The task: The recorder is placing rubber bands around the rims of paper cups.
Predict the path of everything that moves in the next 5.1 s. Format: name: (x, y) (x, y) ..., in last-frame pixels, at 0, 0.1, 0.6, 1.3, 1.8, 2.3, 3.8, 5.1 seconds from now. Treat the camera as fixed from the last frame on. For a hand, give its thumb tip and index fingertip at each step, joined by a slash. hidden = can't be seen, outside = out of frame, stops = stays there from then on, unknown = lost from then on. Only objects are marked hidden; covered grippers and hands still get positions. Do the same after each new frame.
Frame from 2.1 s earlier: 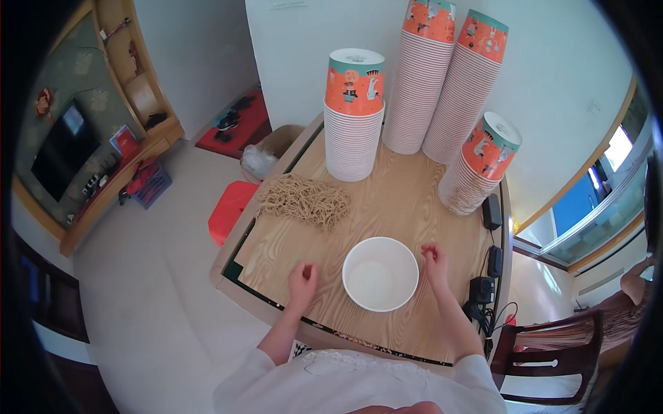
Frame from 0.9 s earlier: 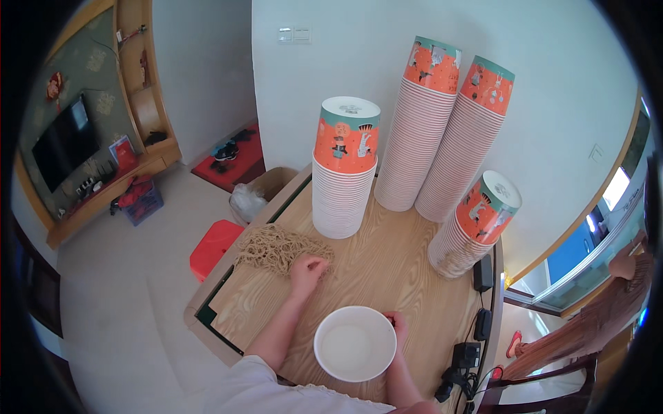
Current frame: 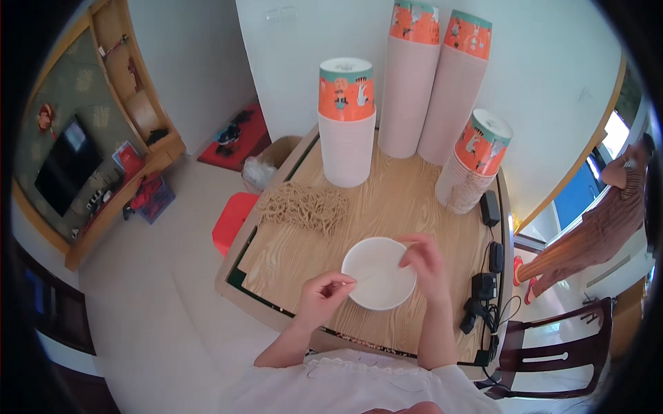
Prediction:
short piece of tan twine: (360, 280) (358, 293) (352, 301) (352, 302) (385, 276) (380, 293) (382, 288) (389, 288)
left hand: (351, 285)/(351, 283) (355, 293)/(354, 289) (349, 306)/(348, 300) (345, 317)/(349, 287) (382, 280)/(382, 276) (372, 296)/(369, 293) (385, 291)/(381, 288) (393, 289)/(391, 286)
right hand: (408, 254)/(402, 242) (361, 299)/(352, 278) (356, 308)/(356, 297) (355, 307)/(360, 301) (395, 279)/(399, 276) (391, 292)/(397, 288) (392, 291)/(395, 285) (400, 287)/(401, 289)

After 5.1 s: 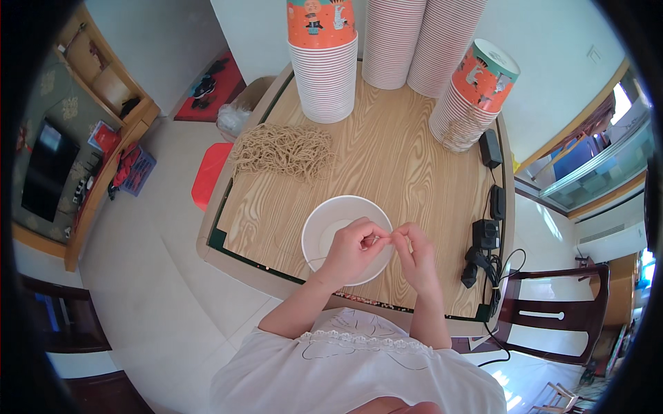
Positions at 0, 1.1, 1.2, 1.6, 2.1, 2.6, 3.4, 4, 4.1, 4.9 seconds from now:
large paper cup with white interior: (347, 239) (347, 239) (347, 239) (347, 239) (345, 237) (343, 237) (341, 236) (340, 236) (341, 236) (330, 238)
short piece of tan twine: (381, 239) (381, 237) (381, 236) (323, 255) (325, 256) (324, 254) (324, 254) (324, 254) (325, 254) (377, 226)
left hand: (386, 241)/(384, 238) (384, 239)/(381, 237) (384, 239)/(381, 238) (382, 243)/(379, 243) (382, 240)/(379, 239) (380, 237)/(379, 235) (375, 234)/(375, 231) (378, 235)/(377, 233) (378, 235)/(377, 233) (363, 222)/(364, 218)
right hand: (394, 238)/(395, 240) (395, 238)/(397, 236) (397, 237)/(398, 235) (400, 238)/(401, 234) (392, 244)/(394, 235) (391, 243)/(391, 233) (389, 243)/(389, 230) (388, 242)/(388, 232) (388, 240)/(388, 230) (384, 228)/(386, 225)

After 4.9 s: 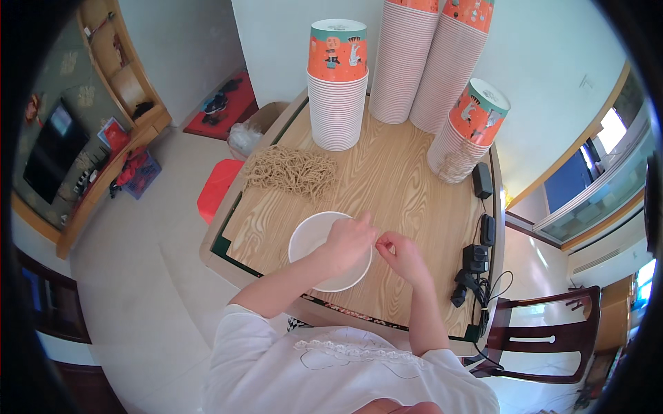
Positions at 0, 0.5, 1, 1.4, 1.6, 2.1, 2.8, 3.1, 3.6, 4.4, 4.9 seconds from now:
large paper cup with white interior: (330, 252) (369, 291) (388, 299) (385, 299) (387, 296) (389, 295) (389, 296) (386, 294) stops
short piece of tan twine: (374, 244) (380, 252) (388, 254) (392, 253) (394, 253) (394, 253) (391, 253) (389, 252) stops
left hand: (361, 239)/(363, 236) (375, 254)/(365, 249) (387, 252)/(387, 252) (391, 254)/(393, 254) (390, 253)/(391, 254) (391, 253)/(391, 254) (388, 253)/(387, 254) (388, 251)/(389, 251) (387, 252)/(388, 251) (388, 250)/(387, 249) (381, 248)/(382, 248)
right hand: (381, 246)/(383, 244) (388, 245)/(388, 242) (390, 250)/(393, 246) (394, 247)/(397, 247) (397, 236)/(405, 248) (392, 244)/(394, 249) (390, 244)/(397, 248) (390, 245)/(383, 240) (390, 247)/(388, 244) (388, 242)/(393, 243) (389, 246)/(388, 243)

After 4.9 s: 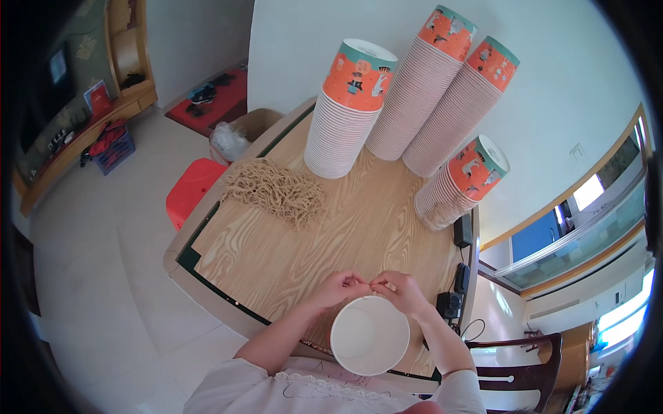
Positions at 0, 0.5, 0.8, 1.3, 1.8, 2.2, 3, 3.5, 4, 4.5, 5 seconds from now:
large paper cup with white interior: (370, 335) (367, 335) (366, 335) (361, 343) (358, 346) stops
short piece of tan twine: (371, 290) (364, 295) (367, 294) (372, 299) (367, 304) stops
left hand: (365, 289)/(366, 288) (354, 294)/(355, 293) (360, 293)/(363, 292) (364, 302)/(372, 294) (362, 308)/(364, 304) (361, 301)/(362, 301) (364, 298)/(365, 299) (362, 293)/(366, 299) (359, 294)/(363, 298) stops
right hand: (375, 289)/(374, 285) (373, 289)/(373, 287) (375, 285)/(375, 281) (375, 296)/(373, 295) (373, 299)/(373, 297) (372, 301)/(373, 299) (374, 302)/(376, 297) (369, 305)/(373, 299) stops

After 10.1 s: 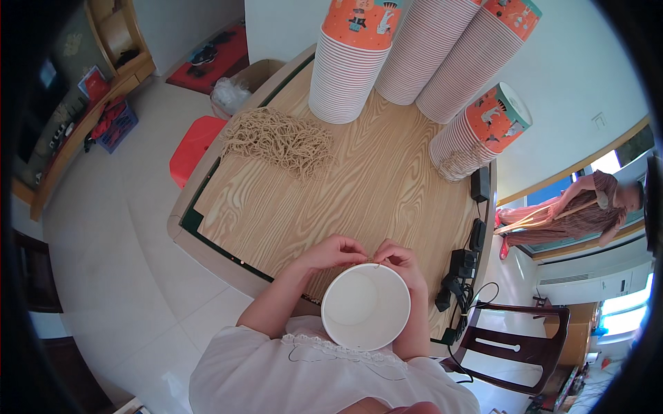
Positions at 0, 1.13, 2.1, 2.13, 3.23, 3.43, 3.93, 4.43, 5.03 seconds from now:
left hand: (363, 259)/(367, 258) (368, 246)/(371, 243) (367, 243)/(370, 236) (367, 243)/(370, 236) (366, 243)/(368, 239) (367, 245)/(369, 239) (366, 243)/(369, 237) (357, 234)/(357, 230) (367, 256)/(367, 252)
right hand: (377, 265)/(376, 261) (380, 249)/(379, 245) (373, 256)/(370, 261) (372, 257)/(368, 261) (372, 244)/(369, 253) (371, 245)/(368, 254) (370, 254)/(368, 261) (377, 254)/(374, 260) (379, 256)/(376, 257)

